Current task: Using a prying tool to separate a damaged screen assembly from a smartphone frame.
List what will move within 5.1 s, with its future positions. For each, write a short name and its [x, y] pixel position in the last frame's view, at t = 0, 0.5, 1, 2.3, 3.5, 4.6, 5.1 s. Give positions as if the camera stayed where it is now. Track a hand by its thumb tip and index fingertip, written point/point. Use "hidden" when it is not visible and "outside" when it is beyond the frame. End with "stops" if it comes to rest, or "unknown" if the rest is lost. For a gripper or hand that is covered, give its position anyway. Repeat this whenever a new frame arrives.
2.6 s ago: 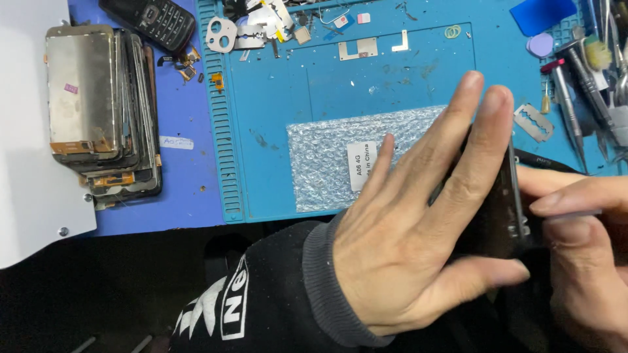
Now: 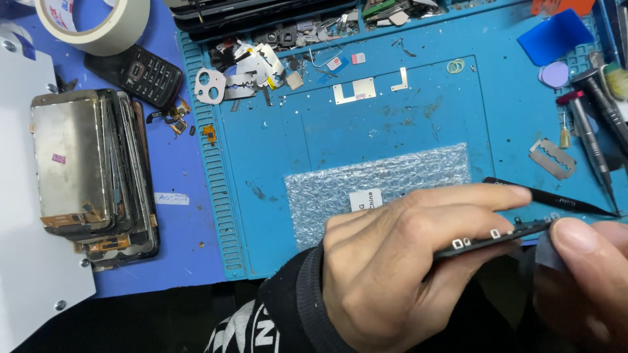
cracked black phone screen assembly: [496, 238] [488, 235] [496, 245] [489, 278] [476, 234] [470, 215] [490, 178]
thin dark plastic pry card: [549, 265] [539, 260] [524, 254] hidden [507, 235] [559, 187] [600, 127]
left hand: [504, 242]/[478, 225] [496, 233]/[480, 222] [503, 234]/[498, 221] [514, 277]/[516, 248] [514, 246]/[503, 231] [497, 261]/[480, 177] [451, 246]/[435, 139]

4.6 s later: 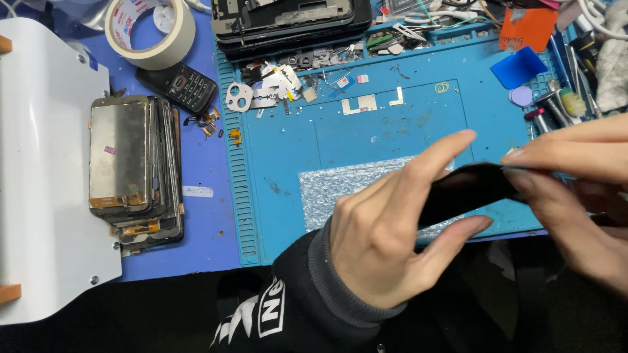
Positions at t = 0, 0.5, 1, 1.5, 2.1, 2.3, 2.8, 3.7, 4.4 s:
cracked black phone screen assembly: [459, 193] [477, 167] [463, 182] [460, 185] [463, 185] [457, 184] [378, 212] [336, 206] [327, 209]
thin dark plastic pry card: [535, 173] [565, 123] [578, 139] [569, 147] [576, 148] [564, 155] [504, 179] [446, 203] [442, 207]
left hand: [480, 225]/[460, 147] [446, 229]/[427, 129] [448, 228]/[405, 134] [464, 225]/[388, 119] [469, 223]/[394, 119] [462, 219]/[404, 125] [446, 205]/[339, 113] [267, 223]/[337, 180] [307, 206]/[342, 186]
right hand: [518, 181]/[523, 153] [541, 127]/[549, 116] [557, 148]/[557, 138] [549, 156]/[547, 149] [555, 154]/[551, 141] [534, 160]/[529, 134] [483, 183]/[484, 163] [448, 202]/[444, 190] [427, 201]/[426, 210]

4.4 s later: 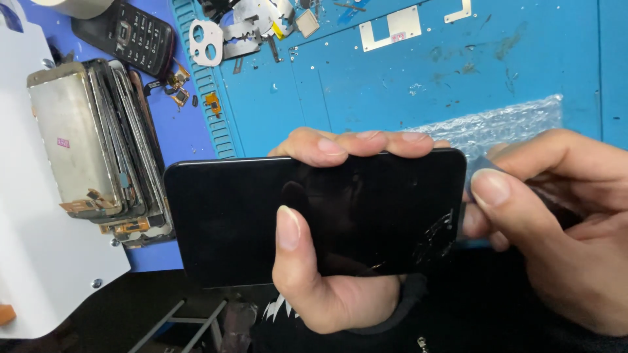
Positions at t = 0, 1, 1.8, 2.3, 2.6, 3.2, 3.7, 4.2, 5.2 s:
cracked black phone screen assembly: [316, 216] [389, 286] [348, 302] [353, 298] [344, 300] [332, 284] [329, 271] [318, 211] [317, 194]
thin dark plastic pry card: [510, 184] [516, 202] [516, 186] [518, 188] [508, 195] [508, 208] [516, 196] [490, 165] [485, 153]
left hand: [285, 213]/[342, 175] [450, 333]/[442, 214] [449, 308]/[422, 194] [450, 309]/[430, 199] [430, 298]/[414, 203] [380, 278]/[386, 194] [398, 267]/[400, 184] [319, 215]/[347, 155] [312, 186]/[332, 141]
right hand: [486, 174]/[482, 186] [459, 169]/[477, 167] [465, 152]/[490, 157] [474, 158]/[494, 161] [463, 164]/[486, 171] [459, 187]/[476, 186] [469, 169]/[478, 171] [498, 165]/[480, 153] [495, 157]/[494, 155]

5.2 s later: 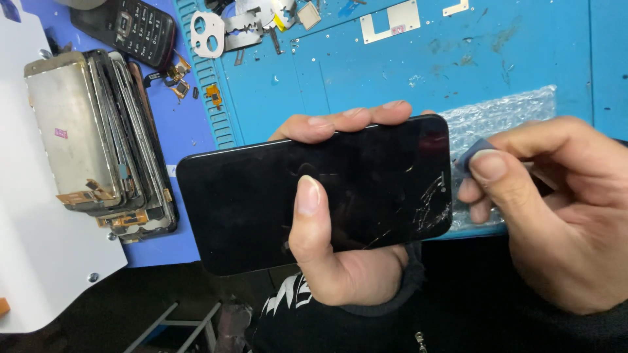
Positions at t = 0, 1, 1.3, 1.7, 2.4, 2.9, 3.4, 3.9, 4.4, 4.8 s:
cracked black phone screen assembly: [316, 194] [310, 248] [312, 250] [315, 253] [325, 261] [304, 216] [308, 246] [325, 272] [354, 188] [390, 160]
thin dark plastic pry card: [478, 154] [509, 200] [512, 196] [509, 198] [507, 201] [477, 158] [508, 196] [507, 201] hidden hidden
left hand: [312, 187]/[330, 143] [365, 205]/[371, 165] [372, 212]/[374, 172] [371, 212]/[381, 174] [391, 224]/[389, 182] [338, 201]/[327, 151] [365, 215]/[355, 172] [394, 244]/[378, 188] [355, 217]/[302, 76] [298, 233]/[404, 111]
right hand: [487, 157]/[487, 155] [462, 168]/[471, 165] [462, 160]/[474, 162] [455, 162]/[468, 165] [459, 165]/[472, 168] [485, 160]/[483, 166] [461, 165]/[470, 169] [463, 169]/[478, 165] [506, 212]/[528, 189] [492, 263]/[485, 243]

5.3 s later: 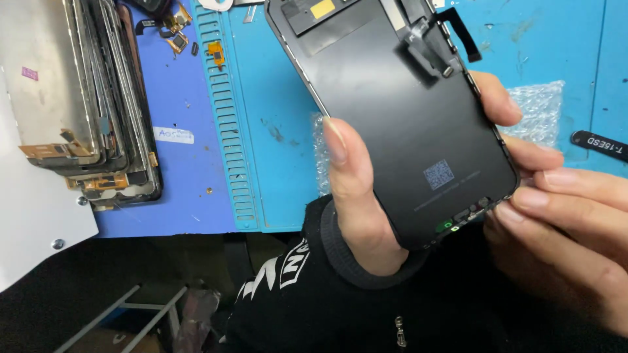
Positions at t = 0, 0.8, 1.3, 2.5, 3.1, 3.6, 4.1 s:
cracked black phone screen assembly: [397, 108] [411, 108] [399, 106] [316, 137] [337, 222] [349, 211] [357, 214]
left hand: [311, 130]/[463, 56] [366, 89]/[406, 70] [368, 115]/[402, 97] [427, 150]/[335, 48] [492, 176]/[347, 140] [496, 186]/[342, 139] [494, 191]/[362, 124]
right hand: [497, 236]/[517, 210] [545, 242]/[528, 215] [546, 208]/[541, 189] [477, 148]/[475, 130] [472, 196]/[473, 184] [480, 184]/[478, 182] [483, 182]/[475, 183]

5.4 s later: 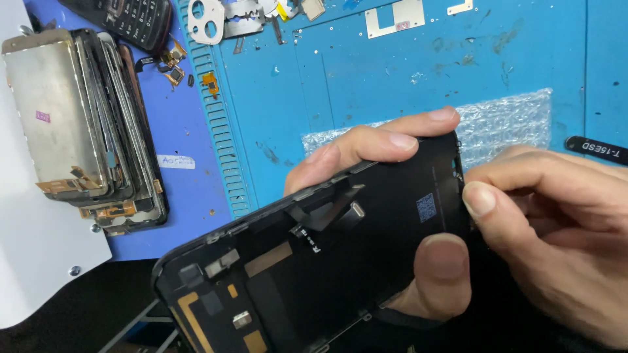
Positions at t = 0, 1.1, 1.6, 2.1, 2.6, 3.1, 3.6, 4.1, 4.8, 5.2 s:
cracked black phone screen assembly: [319, 257] [317, 263] [316, 255] [310, 247] [317, 237] [324, 203] [390, 85] [404, 87] [365, 129] [342, 196]
thin dark plastic pry card: hidden hidden hidden hidden hidden hidden hidden hidden [539, 251] [503, 206]
left hand: [460, 243]/[328, 161] [474, 247]/[321, 157] [451, 239]/[321, 160] [432, 233]/[306, 153] [435, 231]/[303, 132] [372, 285]/[296, 94] [421, 156]/[302, 90] [428, 152]/[311, 90] [427, 241]/[324, 56] [447, 163]/[306, 90]
right hand: [470, 193]/[459, 196] [468, 189]/[461, 191] [472, 190]/[455, 193] [469, 201]/[458, 192] [470, 191]/[462, 195] [467, 188]/[483, 151] [535, 161]/[529, 144] [546, 165]/[547, 156] [536, 187]/[532, 165] [545, 165]/[549, 133]

